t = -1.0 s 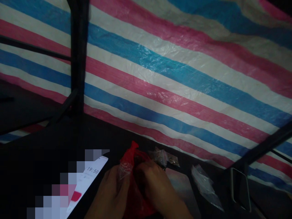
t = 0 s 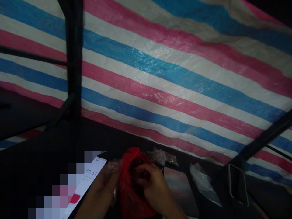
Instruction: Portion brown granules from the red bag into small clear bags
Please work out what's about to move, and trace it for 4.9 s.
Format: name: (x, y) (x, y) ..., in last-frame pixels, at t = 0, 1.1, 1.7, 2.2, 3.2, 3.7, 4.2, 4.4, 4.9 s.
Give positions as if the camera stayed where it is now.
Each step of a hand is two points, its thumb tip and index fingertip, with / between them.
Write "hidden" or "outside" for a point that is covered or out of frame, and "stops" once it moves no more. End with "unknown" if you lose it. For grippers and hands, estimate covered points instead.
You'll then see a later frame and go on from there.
small clear zip bag: (114, 170) (118, 170) (112, 173) (111, 173) (121, 176) (114, 174) (111, 175) (110, 175) (109, 176)
small clear scoop cup: hidden (145, 166) hidden hidden (131, 170) (142, 165) hidden hidden hidden
left hand: (121, 164)/(122, 165) (123, 170)/(123, 163) (120, 172)/(118, 169) (120, 170)/(118, 169) (127, 170)/(128, 165) (123, 168)/(122, 167) unknown
right hand: (142, 182)/(135, 171) (151, 170)/(138, 165) (142, 175)/(129, 166) (141, 180)/(131, 168) (137, 175)/(122, 167) (146, 171)/(133, 164) (145, 163)/(138, 160) (141, 165)/(132, 164) (138, 177)/(127, 170)

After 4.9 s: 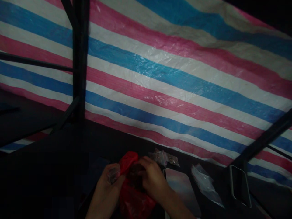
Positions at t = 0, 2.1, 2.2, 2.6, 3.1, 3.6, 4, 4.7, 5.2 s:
small clear zip bag: (113, 175) hidden (123, 182) (119, 181) (118, 179) (124, 180) (124, 180) (120, 175) (131, 197)
small clear scoop cup: hidden hidden hidden (140, 183) (142, 182) (134, 174) (135, 174) (147, 173) hidden
right hand: (141, 176)/(130, 170) (147, 192)/(132, 184) (147, 193)/(134, 184) (148, 192)/(136, 180) (149, 190)/(139, 177) (142, 182)/(126, 172) (141, 181)/(126, 169) (150, 181)/(144, 166) (140, 184)/(134, 185)

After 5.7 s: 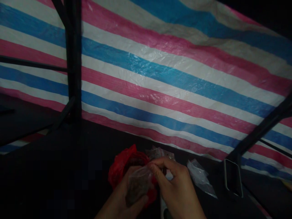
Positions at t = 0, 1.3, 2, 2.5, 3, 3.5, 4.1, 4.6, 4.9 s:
small clear zip bag: (138, 185) (174, 182) (174, 181) (146, 185) (117, 170) (128, 170) (128, 169) (136, 181) (171, 171)
small clear scoop cup: hidden hidden hidden hidden (143, 166) (134, 163) (138, 160) (139, 173) (139, 180)
right hand: (150, 164)/(145, 170) (193, 170)/(188, 172) (180, 169)/(177, 170) (159, 173)/(155, 172) (142, 173)/(139, 161) (138, 169)/(127, 157) (139, 168)/(136, 155) (143, 175)/(139, 168) (174, 162)/(175, 168)

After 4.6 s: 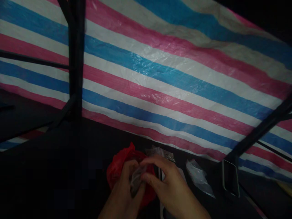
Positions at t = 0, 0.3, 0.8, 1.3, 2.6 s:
small clear zip bag: (137, 179) (172, 171) (171, 177) (171, 177) (154, 180)
small clear scoop cup: (140, 172) (140, 179) (140, 179) (140, 179) hidden
left hand: (141, 175)/(139, 167) (149, 185)/(142, 160) (149, 179)/(147, 162) (144, 179)/(145, 166) (150, 172)/(152, 172)
right hand: (145, 174)/(141, 167) (175, 161)/(175, 168) (184, 165)/(181, 167) (184, 167)/(180, 169) (161, 169)/(162, 163)

